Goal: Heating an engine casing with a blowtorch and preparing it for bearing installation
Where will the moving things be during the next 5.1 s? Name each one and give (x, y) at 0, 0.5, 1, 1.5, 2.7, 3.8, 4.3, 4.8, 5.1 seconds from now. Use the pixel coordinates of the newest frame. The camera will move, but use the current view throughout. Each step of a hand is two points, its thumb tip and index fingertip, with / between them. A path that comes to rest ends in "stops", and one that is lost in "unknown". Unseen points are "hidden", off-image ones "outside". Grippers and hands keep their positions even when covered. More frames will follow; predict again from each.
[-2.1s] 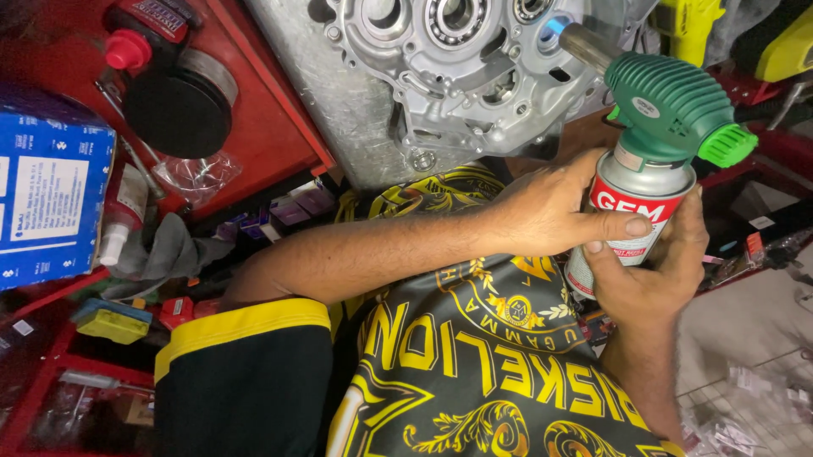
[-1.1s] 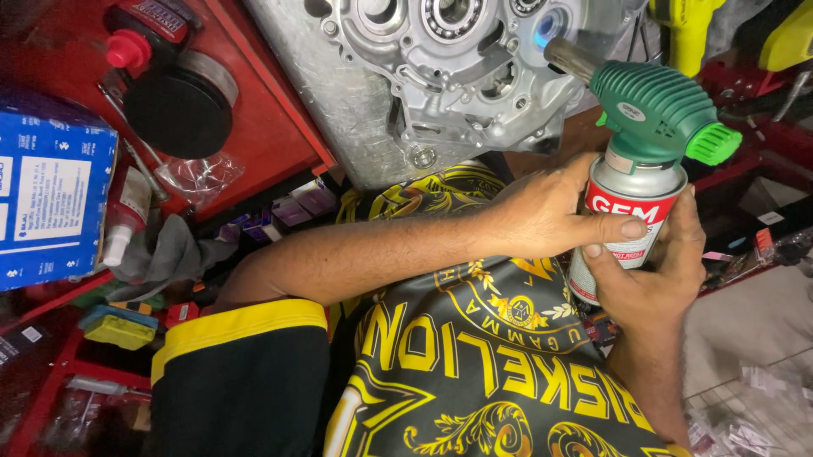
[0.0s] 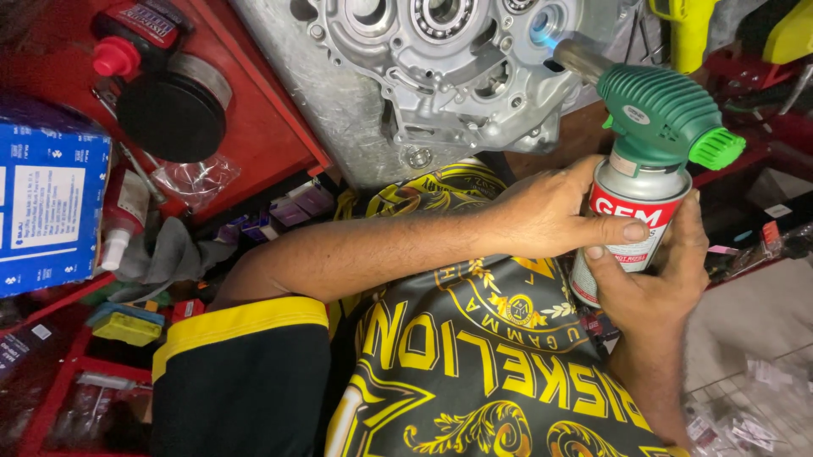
butane blowtorch with green head and red-white canister: (644, 174) (651, 165) (656, 154) (655, 148) (637, 160) (643, 175) (651, 171) (657, 163) (660, 158)
left hand: (637, 232)/(620, 182) (644, 220)/(626, 174) (649, 213)/(631, 164) (645, 210)/(625, 161) (629, 222)/(609, 171) (636, 233)/(618, 185) (641, 229)/(625, 179) (647, 222)/(629, 172) (648, 222)/(633, 167)
right hand: (596, 245)/(694, 203) (599, 238)/(703, 195) (603, 228)/(710, 186) (602, 225)/(708, 180) (593, 233)/(690, 183) (595, 246)/(691, 203) (601, 242)/(701, 199) (604, 236)/(707, 194) (605, 232)/(712, 190)

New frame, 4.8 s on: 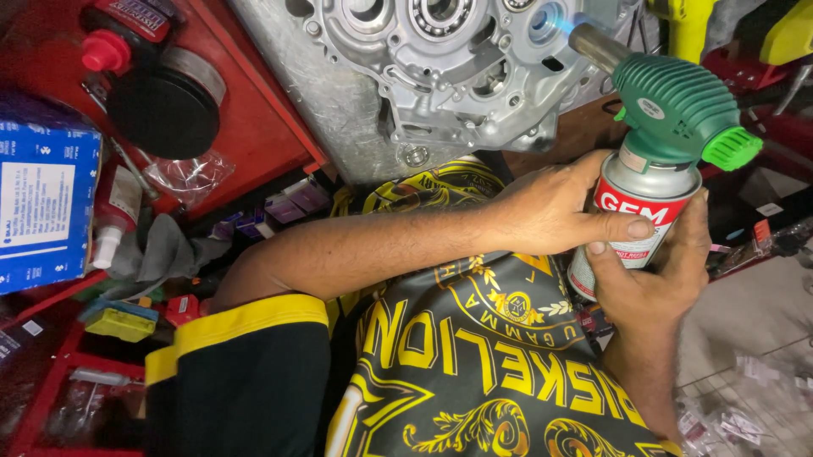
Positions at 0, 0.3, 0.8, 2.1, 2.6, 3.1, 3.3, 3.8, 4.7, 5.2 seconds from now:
butane blowtorch with green head and red-white canister: (652, 168) (655, 163) (652, 160) (631, 173) (631, 179) (638, 180) (641, 179) (649, 172) (658, 154) (657, 149)
left hand: (641, 228)/(624, 176) (641, 227)/(628, 171) (636, 223)/(620, 170) (621, 237)/(605, 182) (624, 239)/(609, 189) (630, 241)/(616, 190) (633, 238)/(616, 189) (642, 229)/(624, 180) (649, 214)/(631, 161) (645, 213)/(625, 163)
right hand: (598, 239)/(700, 200) (599, 235)/(705, 196) (597, 233)/(703, 192) (588, 244)/(685, 197) (588, 247)/(685, 203) (592, 249)/(686, 208) (592, 247)/(691, 206) (598, 241)/(699, 200) (604, 229)/(710, 188) (603, 227)/(708, 184)

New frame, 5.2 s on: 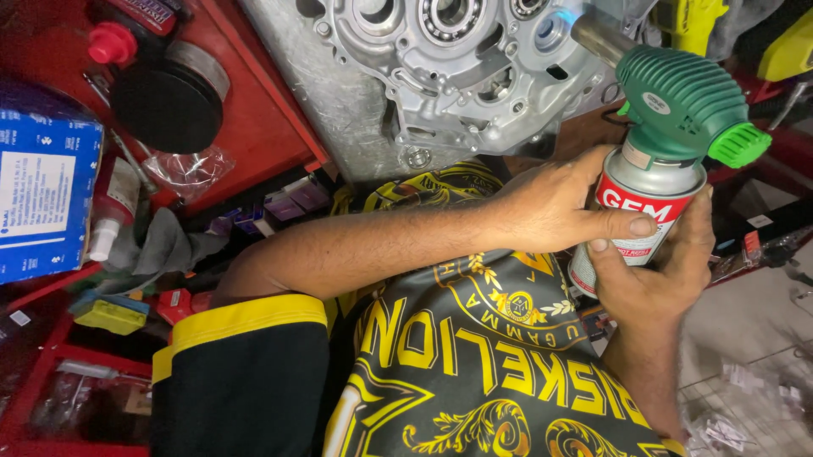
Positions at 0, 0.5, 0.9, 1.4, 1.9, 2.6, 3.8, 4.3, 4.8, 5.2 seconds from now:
butane blowtorch with green head and red-white canister: (656, 164) (646, 165) (639, 174) (632, 183) (632, 190) (641, 188) (657, 171) (657, 168) (652, 165) (647, 172)
left hand: (643, 227)/(624, 176) (632, 230)/(614, 176) (627, 237)/(611, 180) (621, 248)/(606, 192) (623, 251)/(608, 196) (633, 247)/(616, 195) (646, 230)/(631, 180) (645, 229)/(628, 178) (639, 227)/(623, 175) (633, 235)/(617, 179)
right hand: (601, 238)/(704, 200) (593, 237)/(698, 197) (590, 244)/(690, 202) (586, 252)/(683, 213) (587, 257)/(679, 219) (592, 254)/(687, 218) (601, 240)/(706, 205) (600, 237)/(705, 204) (597, 235)/(703, 199) (593, 239)/(698, 203)

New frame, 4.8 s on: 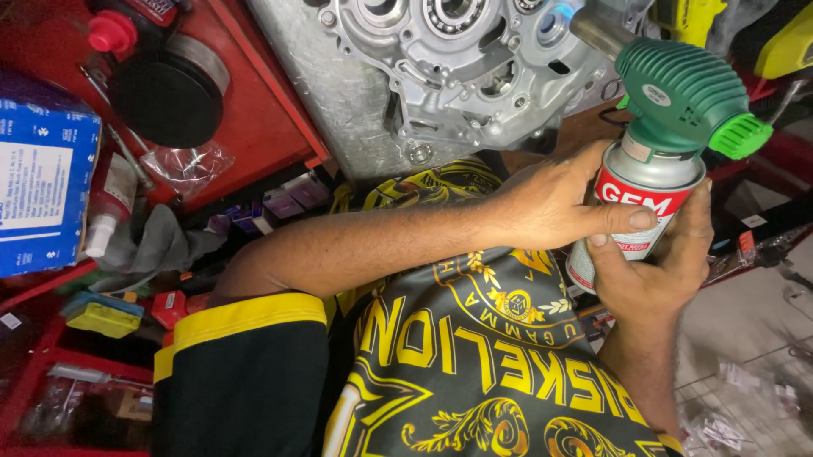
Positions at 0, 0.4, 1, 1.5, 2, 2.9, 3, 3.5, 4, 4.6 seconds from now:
butane blowtorch with green head and red-white canister: (654, 159) (649, 165) (639, 177) (636, 183) (640, 186) (654, 175) (656, 174) (661, 164) stops
left hand: (643, 219)/(625, 169) (637, 227)/(619, 174) (628, 240)/(612, 185) (627, 246)/(610, 192) (632, 248)/(613, 197) (647, 233)/(627, 184) (649, 231)/(628, 183) (652, 223)/(631, 177) (652, 219)/(628, 169) (646, 222)/(625, 169)
right hand: (599, 230)/(705, 192) (595, 234)/(700, 196) (590, 247)/(688, 205) (587, 251)/(684, 209) (591, 253)/(688, 213) (600, 243)/(701, 205) (601, 242)/(703, 205) (604, 234)/(711, 197) stops

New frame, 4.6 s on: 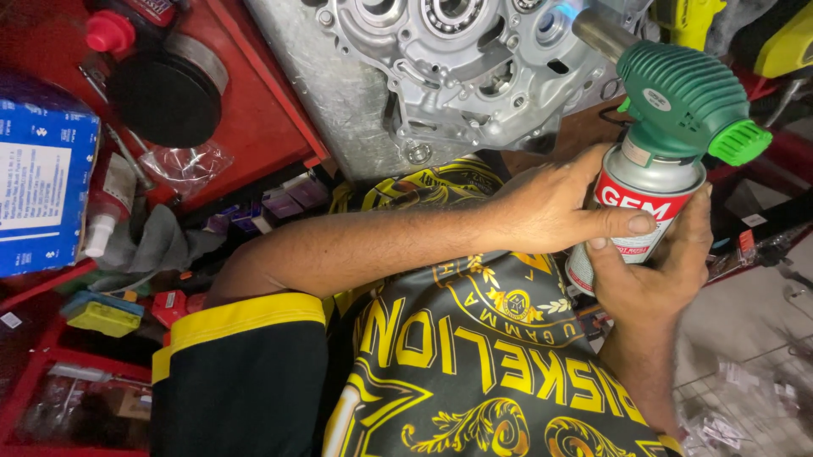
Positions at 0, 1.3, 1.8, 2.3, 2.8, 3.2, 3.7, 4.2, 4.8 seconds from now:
butane blowtorch with green head and red-white canister: (656, 161) (636, 180) (634, 187) (639, 188) (647, 184) (654, 177) (660, 162) stops
left hand: (641, 225)/(622, 171) (625, 245)/(608, 188) (627, 249)/(610, 195) (632, 247)/(615, 196) (638, 243)/(622, 191) (643, 236)/(623, 186) (652, 224)/(631, 173) (653, 217)/(625, 171) (643, 219)/(621, 169)
right hand: (600, 233)/(705, 195) (588, 249)/(685, 207) (588, 254)/(683, 216) (591, 255)/(686, 217) (593, 250)/(694, 214) (597, 244)/(699, 207) (603, 234)/(708, 199) (604, 231)/(711, 192) (600, 231)/(705, 192)

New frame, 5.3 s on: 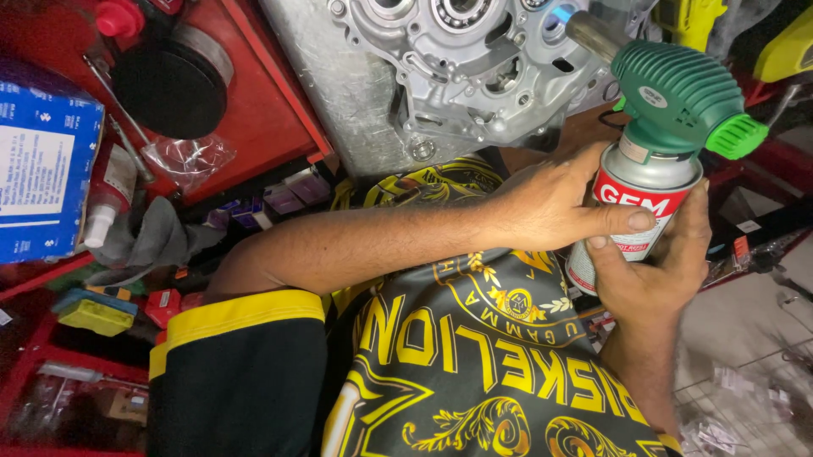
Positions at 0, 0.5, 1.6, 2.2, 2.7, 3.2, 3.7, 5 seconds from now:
butane blowtorch with green head and red-white canister: (653, 159) (644, 171) (640, 179) (648, 179) (657, 170) (662, 162) (668, 168) (498, 252)
left hand: (640, 219)/(620, 169) (632, 233)/(615, 178) (634, 237)/(615, 190) (641, 235)/(620, 187) (650, 227)/(628, 180) (656, 219)/(630, 176) (654, 231)/(632, 170) (526, 271)/(487, 254)
right hand: (597, 231)/(703, 191) (592, 242)/(692, 199) (590, 246)/(685, 209) (594, 245)/(692, 210) (600, 238)/(702, 202) (605, 232)/(707, 196) (604, 231)/(711, 201) (708, 131)/(778, 87)

